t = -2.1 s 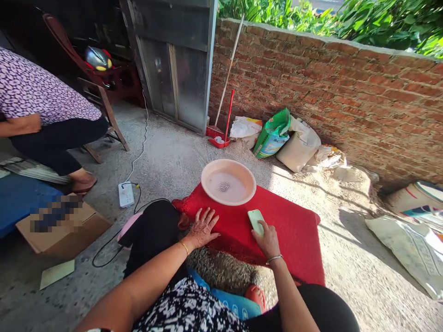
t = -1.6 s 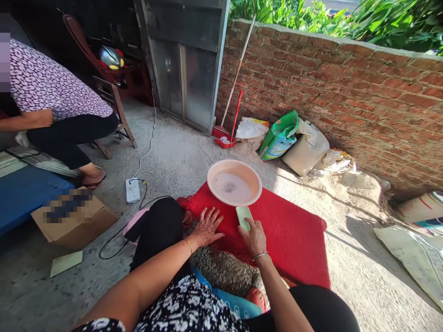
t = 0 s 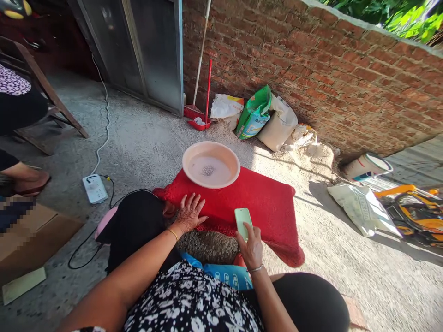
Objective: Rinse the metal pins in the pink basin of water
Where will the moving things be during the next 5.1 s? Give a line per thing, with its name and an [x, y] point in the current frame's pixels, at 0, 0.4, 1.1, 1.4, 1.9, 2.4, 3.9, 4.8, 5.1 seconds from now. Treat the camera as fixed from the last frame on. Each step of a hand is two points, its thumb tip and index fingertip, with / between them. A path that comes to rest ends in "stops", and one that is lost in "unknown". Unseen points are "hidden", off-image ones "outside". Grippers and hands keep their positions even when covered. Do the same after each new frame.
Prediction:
light green scrub brush: [244, 223] [287, 231] [299, 233] [241, 206] [261, 208] [268, 207] [258, 176] [286, 194] [296, 201]
left hand: [205, 216]/[205, 201] [206, 215]/[205, 201] [205, 215]/[205, 201] [205, 216]/[204, 201] [205, 215]/[204, 201] [202, 215]/[203, 201] [220, 224]/[231, 209] [217, 221]/[229, 208] [217, 219]/[229, 207]
right hand: [242, 231]/[247, 223] [276, 233]/[283, 231] [288, 233]/[296, 234] [238, 216]/[241, 209] [256, 214]/[260, 209] [262, 212]/[266, 208] [255, 183]/[259, 180] unknown

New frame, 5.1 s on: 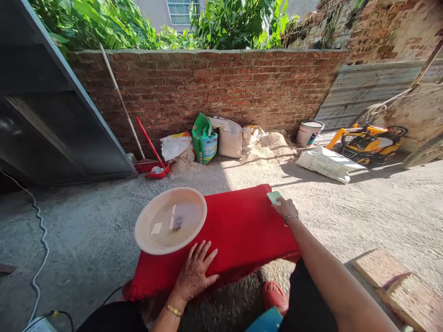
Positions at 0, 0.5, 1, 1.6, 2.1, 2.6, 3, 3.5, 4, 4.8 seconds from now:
light green scrub brush: [275, 198] [278, 204] [267, 213] [222, 232] [252, 204] [220, 210] [282, 198] [210, 201] [293, 199] [294, 219]
right hand: [272, 206]/[275, 201] [277, 212]/[279, 207] [269, 223]/[269, 216] [229, 243]/[227, 232] [250, 209]/[253, 206] [221, 220]/[223, 211] [274, 201]/[280, 199] [212, 209]/[214, 202] [290, 206]/[295, 204] [289, 227]/[293, 222]

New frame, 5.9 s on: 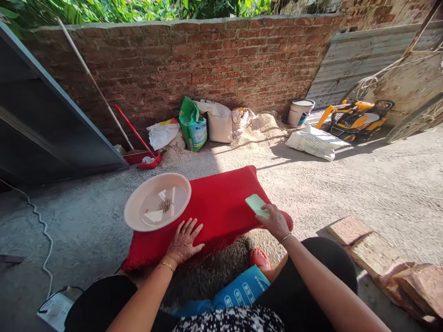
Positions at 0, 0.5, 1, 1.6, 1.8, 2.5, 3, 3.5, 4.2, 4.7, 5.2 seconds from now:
light green scrub brush: [257, 206] [256, 201] [247, 203] [208, 211] [240, 195] [212, 206] [265, 188] [231, 200] [234, 201] stops
right hand: [259, 215]/[261, 209] [256, 211]/[259, 206] [246, 213]/[250, 208] [212, 220]/[215, 214] [239, 203]/[244, 199] [216, 216]/[218, 210] [261, 194]/[266, 193] [232, 212]/[234, 206] [233, 210]/[239, 205] stops

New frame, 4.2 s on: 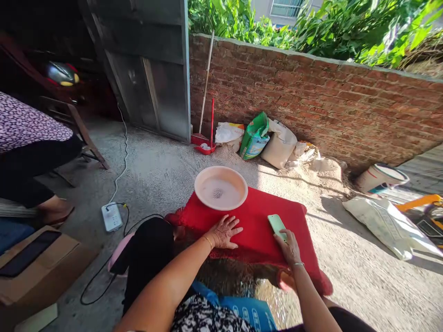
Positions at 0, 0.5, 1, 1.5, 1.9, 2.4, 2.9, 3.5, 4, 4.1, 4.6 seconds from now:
light green scrub brush: [278, 226] [277, 227] [277, 227] [275, 224] [236, 218] [231, 227] [232, 229] [281, 240] [234, 223] [243, 225] [262, 234]
left hand: [237, 248]/[242, 229] [237, 248]/[241, 229] [236, 248]/[242, 229] [232, 247]/[236, 233] [223, 237]/[221, 230] [213, 232]/[213, 228] [210, 231]/[210, 226] [210, 227]/[209, 225] [205, 219]/[205, 221] stops
right hand: [275, 234]/[279, 232] [274, 235]/[279, 233] [275, 235]/[279, 233] [272, 234]/[278, 233] [233, 225]/[241, 226] [231, 238]/[238, 238] [229, 241]/[237, 241] [273, 247]/[281, 254] [231, 233]/[239, 233] [236, 233]/[244, 235] [257, 243]/[265, 248]

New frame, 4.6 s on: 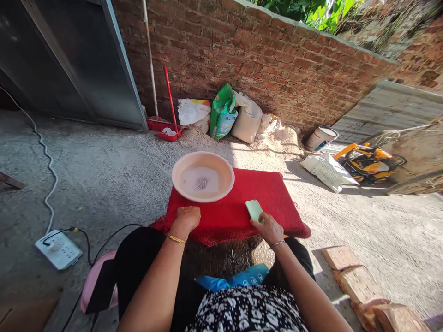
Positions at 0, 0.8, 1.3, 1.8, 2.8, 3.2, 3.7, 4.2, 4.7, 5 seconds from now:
light green scrub brush: [255, 211] [286, 204] [219, 219] [281, 208] [279, 207] [245, 201] [244, 207] [301, 211] [254, 197] [308, 216]
left hand: [198, 215]/[196, 216] [203, 217]/[200, 215] [198, 212]/[198, 216] [200, 214]/[198, 214] [209, 218]/[208, 212] stops
right hand: [253, 221]/[260, 223] [279, 210]/[285, 214] [225, 230]/[228, 224] [276, 215]/[283, 218] [275, 217]/[281, 217] [247, 212]/[250, 209] [248, 217]/[251, 214] [293, 212]/[298, 216] [254, 206]/[257, 204] [302, 217]/[308, 221]

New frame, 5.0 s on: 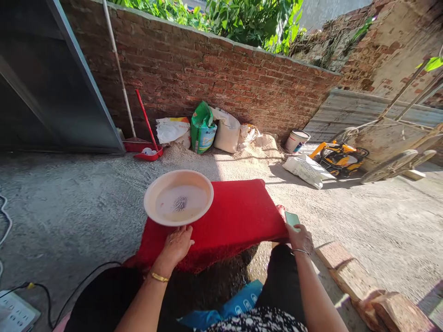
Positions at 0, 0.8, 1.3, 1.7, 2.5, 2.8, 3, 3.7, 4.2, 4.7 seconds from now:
light green scrub brush: [292, 220] [286, 222] [210, 236] [273, 214] [262, 214] [263, 211] [230, 214] [249, 205] [249, 205] [224, 183]
left hand: [191, 242]/[190, 234] [191, 242]/[190, 235] [189, 241]/[191, 232] [191, 242]/[191, 233] [192, 242]/[192, 234] [191, 243]/[192, 234] [190, 242]/[191, 232] [212, 241]/[215, 226] stops
right hand: [286, 222]/[293, 226] [280, 225]/[285, 228] [214, 248]/[218, 242] [269, 221]/[274, 223] [260, 222]/[265, 224] [262, 217]/[266, 222] [231, 222]/[235, 221] [248, 212]/[251, 208] [247, 212]/[250, 208] [223, 189]/[225, 184]

